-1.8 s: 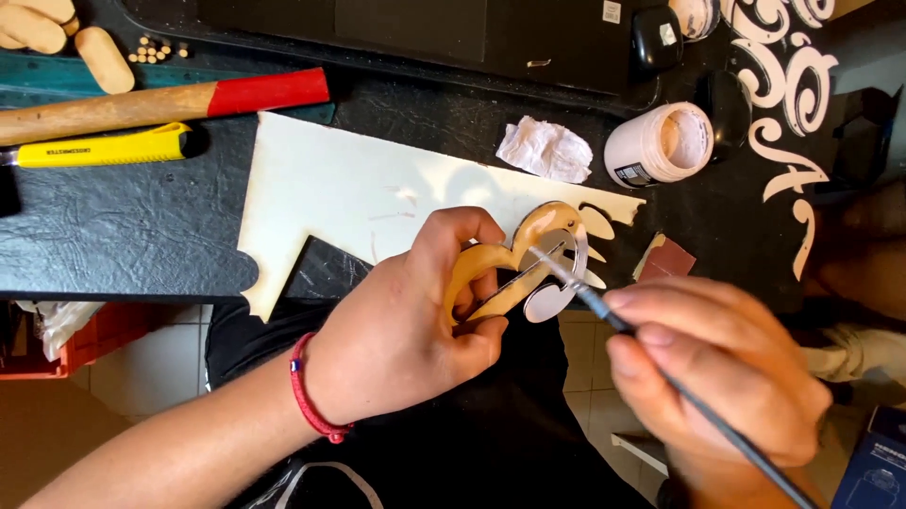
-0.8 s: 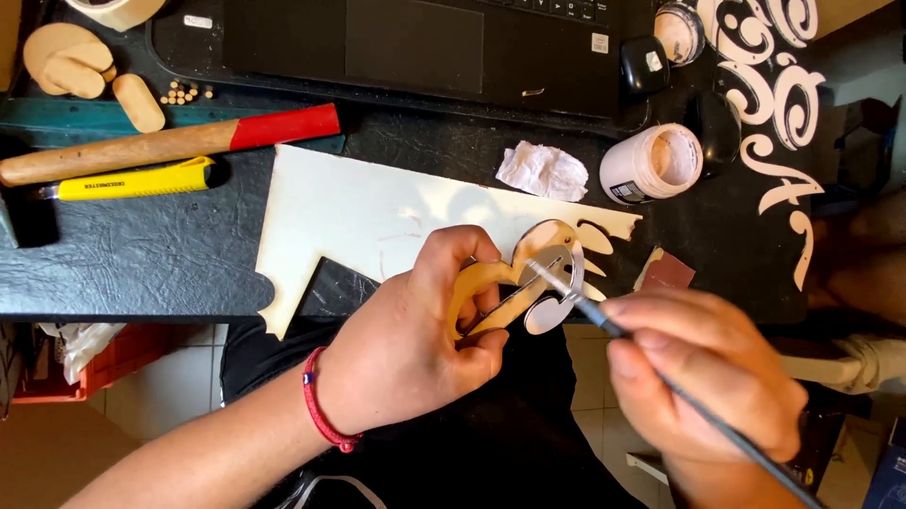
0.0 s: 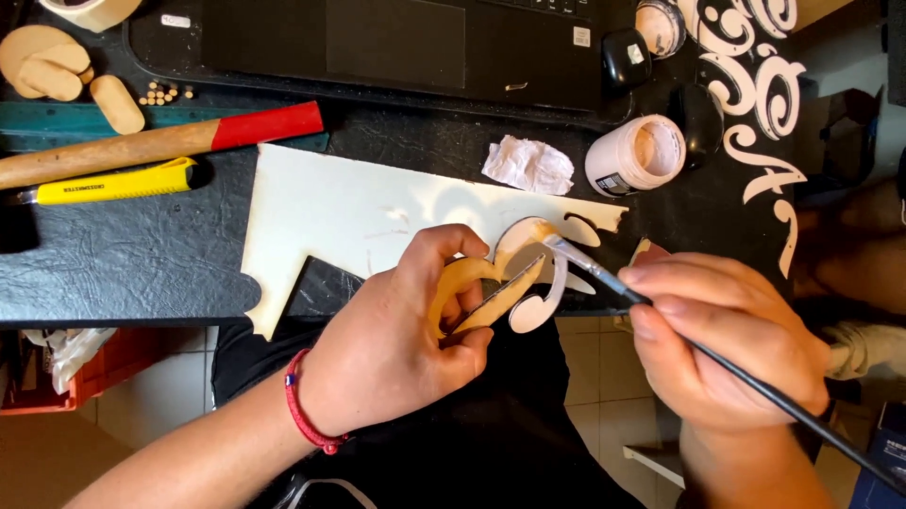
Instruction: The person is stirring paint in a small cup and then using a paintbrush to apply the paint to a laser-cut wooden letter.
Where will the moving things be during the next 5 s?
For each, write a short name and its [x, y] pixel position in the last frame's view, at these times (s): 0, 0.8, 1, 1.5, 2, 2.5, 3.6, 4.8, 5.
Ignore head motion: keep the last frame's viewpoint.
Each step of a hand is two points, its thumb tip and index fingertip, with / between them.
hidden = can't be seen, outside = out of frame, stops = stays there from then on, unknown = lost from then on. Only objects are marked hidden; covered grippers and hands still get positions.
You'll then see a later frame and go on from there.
black-handled paintbrush: [715, 358] [738, 359] [748, 365] [745, 373] [739, 353] [719, 380] [687, 398] [688, 417] [674, 437]
left hand: [475, 336]/[479, 255] [470, 336]/[475, 263] [468, 335]/[473, 261] [470, 338]/[473, 263] [470, 343]/[481, 271] [473, 345]/[478, 266] [484, 340]/[477, 265] [476, 342]/[468, 276] [473, 338]/[464, 273]
right hand: [645, 311]/[680, 308] [653, 306]/[697, 312] [685, 335]/[724, 322] [688, 342]/[719, 326] [672, 328]/[702, 306] [639, 343]/[668, 325] [633, 358]/[669, 359] [600, 375]/[637, 375] [596, 396]/[633, 388]

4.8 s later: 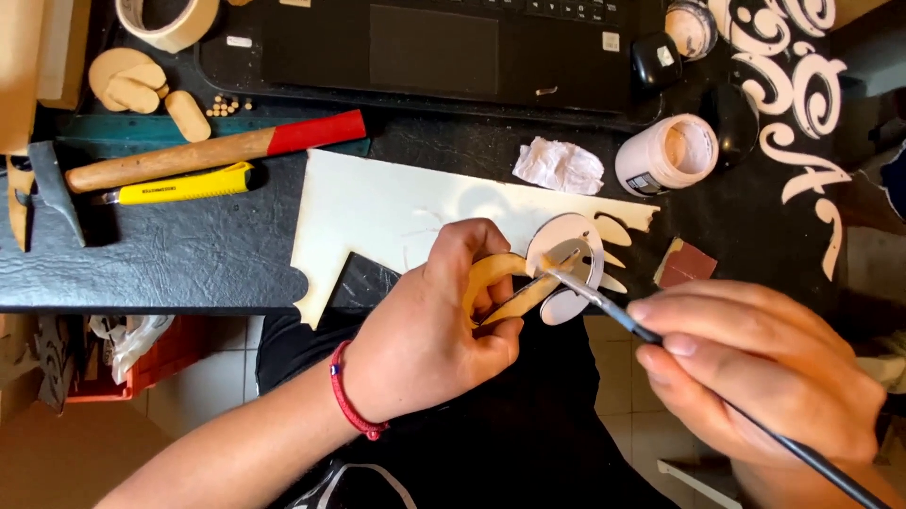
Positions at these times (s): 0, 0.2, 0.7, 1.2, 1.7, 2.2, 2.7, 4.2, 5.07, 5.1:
black-handled paintbrush: [715, 392] [702, 411] [714, 389] [752, 374] [768, 380] [755, 351] [700, 387] [791, 402] [788, 399] [790, 394]
right hand: [629, 354]/[664, 353] [625, 375]/[661, 365] [647, 348]/[684, 337] [666, 317]/[705, 320] [693, 343]/[723, 331] [673, 301]/[709, 305] [643, 337]/[683, 337] [706, 354]/[744, 350] [718, 376]/[747, 352] [715, 373]/[744, 348]

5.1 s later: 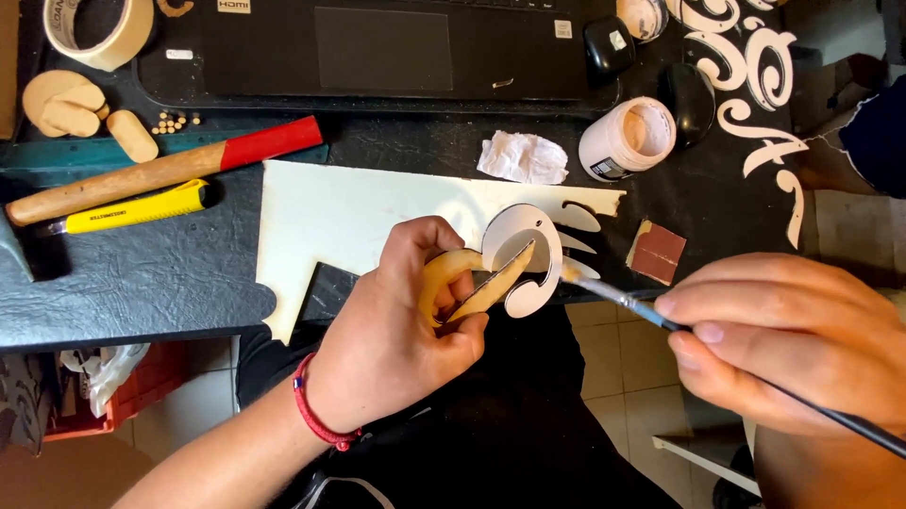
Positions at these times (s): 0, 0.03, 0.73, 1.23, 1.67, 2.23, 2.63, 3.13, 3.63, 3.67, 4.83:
laser-cut wooden letter B: [493, 273] [494, 273] [495, 269] [492, 270] [489, 268] [479, 261] [476, 262] [477, 267] stops
black-handled paintbrush: [747, 370] [748, 365] [722, 398] [717, 403] [708, 406] [650, 414] [636, 417] [667, 403] [639, 413] [637, 414] [722, 395]
left hand: [475, 321]/[457, 254] [475, 321]/[457, 254] [478, 314]/[460, 252] [477, 316]/[459, 257] [474, 312]/[453, 251] [469, 309]/[445, 245] [463, 309]/[441, 244] [464, 314]/[441, 248] [466, 315]/[446, 248] stops
right hand: [682, 353]/[706, 328] [678, 350]/[702, 324] [646, 367]/[679, 353] [645, 384]/[675, 361] [645, 381]/[681, 368] [597, 384]/[630, 387] [591, 403]/[616, 390] [609, 391]/[640, 376] [588, 383]/[616, 378] [588, 393]/[617, 383] [696, 405]/[713, 378]

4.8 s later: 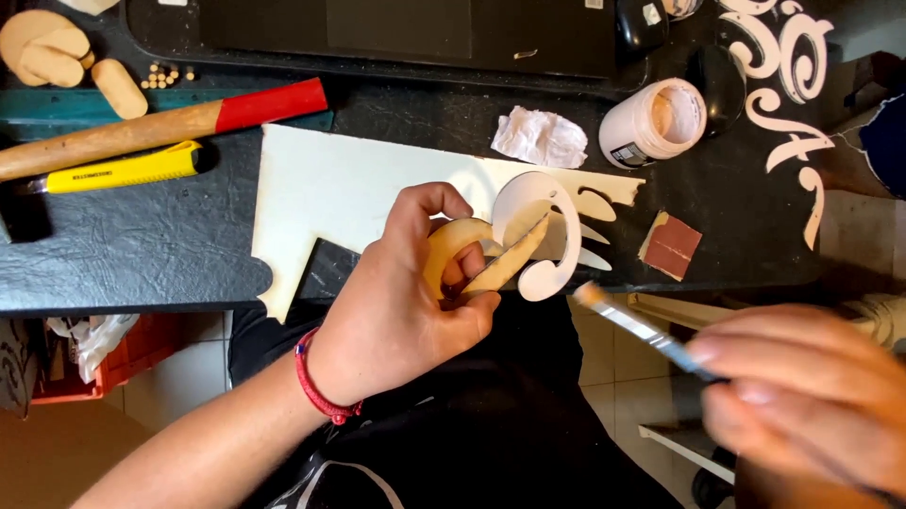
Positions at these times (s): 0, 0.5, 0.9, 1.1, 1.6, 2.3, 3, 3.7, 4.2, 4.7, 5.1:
laser-cut wooden letter B: [503, 249] [465, 245] [434, 247] [442, 232] [458, 228] [478, 244] [506, 233] [491, 213] [492, 210] [485, 211] [482, 211]
black-handled paintbrush: [750, 400] [879, 144] [802, 116] [799, 113] [901, 190] [674, 368] [745, 315] [718, 293] [647, 226] [640, 217] [653, 215]
left hand: [487, 297]/[467, 227] [413, 234]/[424, 215] [388, 257]/[394, 266] [398, 255]/[411, 259] [440, 270]/[451, 261] [452, 290]/[467, 290] [464, 240]/[458, 254] [499, 152]/[534, 147] [458, 204]/[467, 195] [458, 202]/[450, 205] [457, 205]/[451, 203]
right hand: [718, 407]/[746, 383] [797, 117]/[812, 123] [743, 102]/[753, 116] [741, 99]/[751, 114] outside [606, 337]/[625, 314] [754, 335]/[761, 307] [686, 282]/[696, 267] [577, 199]/[583, 199] [567, 193]/[579, 196] [578, 198]/[588, 204]

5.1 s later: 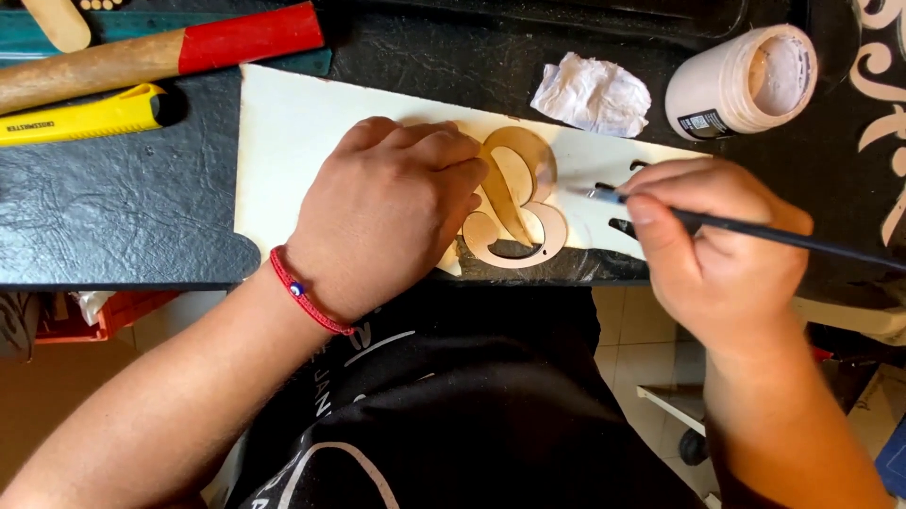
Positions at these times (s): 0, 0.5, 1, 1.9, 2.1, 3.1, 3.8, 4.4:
laser-cut wooden letter B: [504, 197] [502, 194] [500, 194] [509, 190] [524, 177] [414, 207] stops
black-handled paintbrush: [729, 225] [730, 225] [692, 256] [833, 248] [849, 286] [656, 235] [579, 265] [608, 239]
left hand: [473, 187]/[466, 182] [469, 188]/[458, 188] [461, 185]/[459, 186] [461, 154]/[447, 146] [470, 138]/[469, 136] [391, 190]/[411, 149] [396, 167]/[385, 171] [392, 164]/[383, 173]
right hand: [630, 191]/[642, 199] [631, 185]/[639, 200] [592, 208]/[604, 219] [856, 261]/[836, 232] [873, 301]/[847, 263] [538, 216]/[559, 208] [481, 222]/[507, 221] [497, 224]/[518, 218]

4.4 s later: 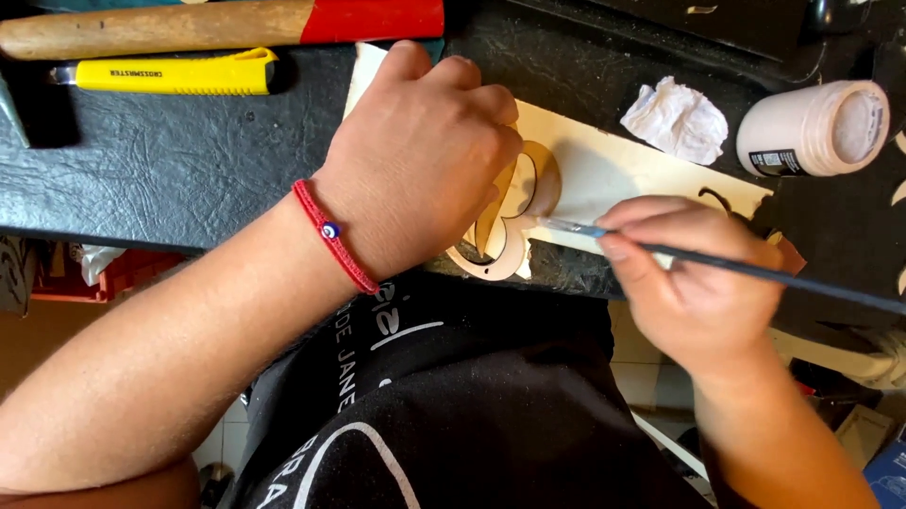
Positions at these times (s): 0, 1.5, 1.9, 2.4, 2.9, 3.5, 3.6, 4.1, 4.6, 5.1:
black-handled paintbrush: [722, 263] [733, 254] [733, 256] [715, 280] [728, 254] [729, 264] [744, 243] [720, 239] [744, 170] [698, 241]
right hand: [600, 235]/[625, 232] [628, 217]/[656, 222] [632, 218]/[660, 224] [615, 249]/[647, 249] [610, 214]/[631, 219] [610, 234]/[638, 231] [627, 224]/[656, 219] [603, 189]/[629, 195] [600, 179]/[622, 171] [582, 208]/[613, 204]

